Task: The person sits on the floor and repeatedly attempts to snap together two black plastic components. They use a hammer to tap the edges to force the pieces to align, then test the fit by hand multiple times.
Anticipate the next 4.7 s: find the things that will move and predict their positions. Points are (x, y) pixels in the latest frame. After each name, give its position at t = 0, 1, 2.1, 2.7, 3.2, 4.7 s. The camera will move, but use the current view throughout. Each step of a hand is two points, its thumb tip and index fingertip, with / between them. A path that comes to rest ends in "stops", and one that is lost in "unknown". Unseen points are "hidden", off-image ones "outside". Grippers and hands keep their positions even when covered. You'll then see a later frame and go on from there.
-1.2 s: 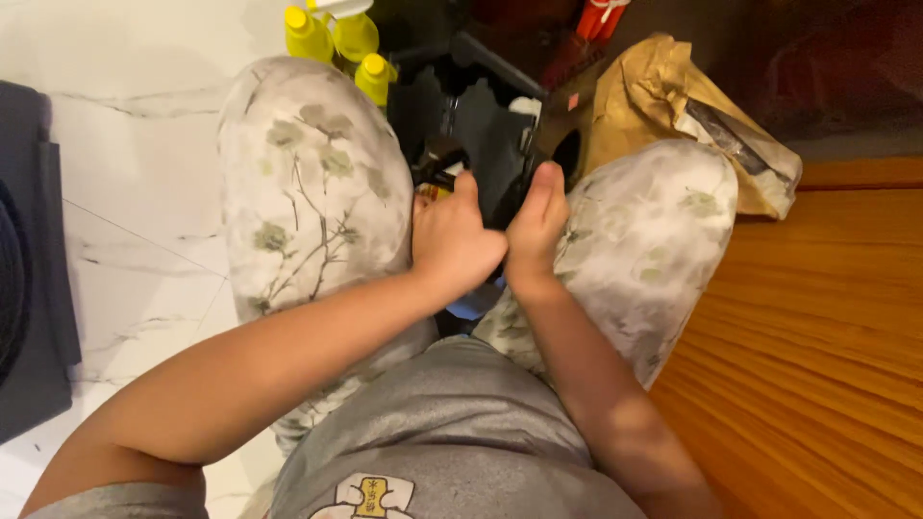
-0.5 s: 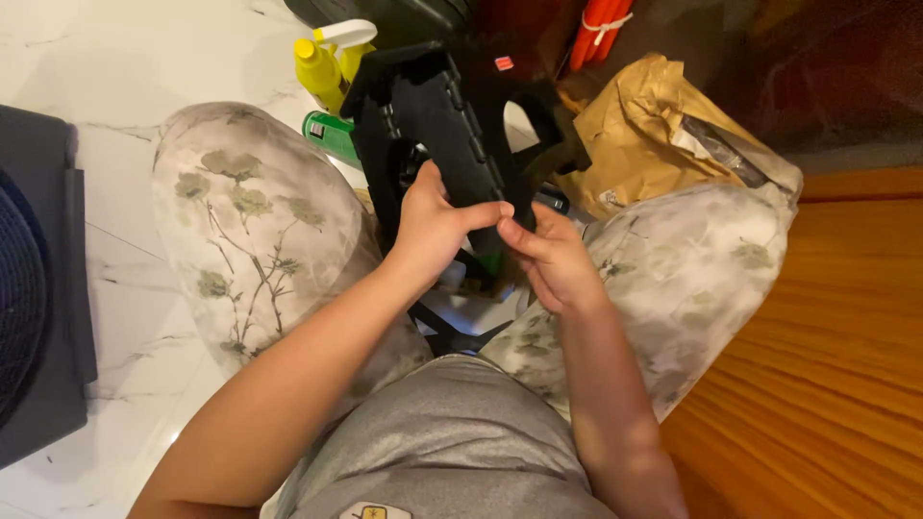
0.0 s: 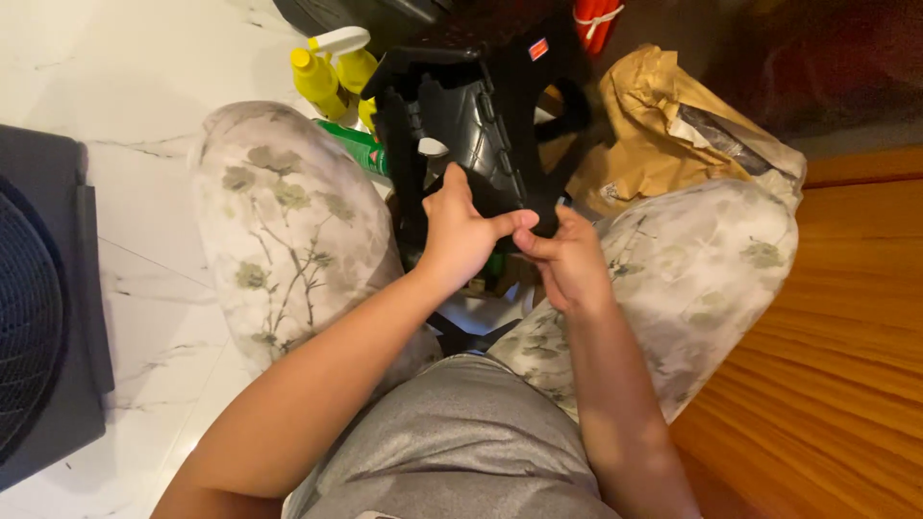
black plastic folding step stool: (487, 123) (538, 86) (546, 154) (540, 159) (536, 160) (550, 189)
left hand: (531, 213)/(476, 192) (599, 266)/(540, 169) (553, 279)/(511, 222) (548, 284)/(499, 217) (551, 281)/(503, 215) (535, 307)/(529, 227)
right hand: (520, 233)/(522, 204) (596, 268)/(606, 202) (532, 292)/(542, 253) (512, 304)/(520, 272) (520, 302)/(527, 277) (541, 315)/(573, 276)

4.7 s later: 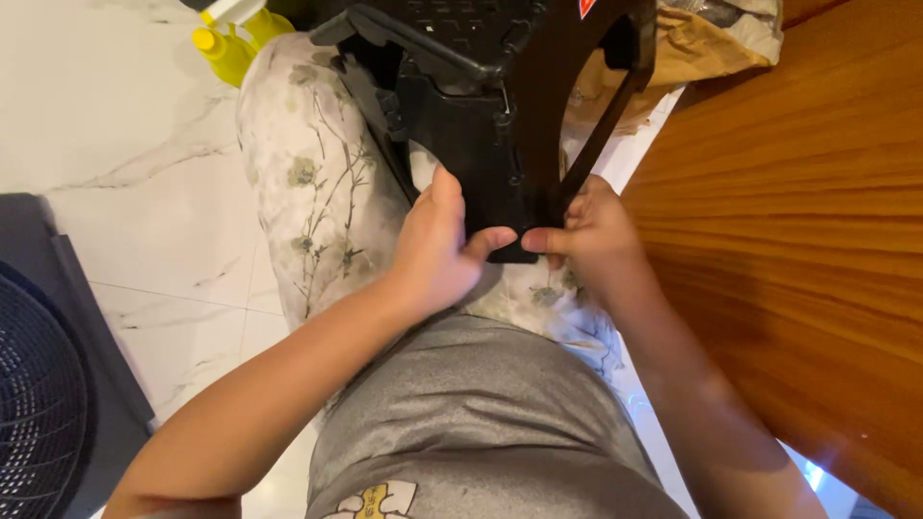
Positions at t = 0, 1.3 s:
black plastic folding step stool: (487, 98) (463, 114)
right hand: (523, 239)/(550, 189) (608, 194)/(551, 136)

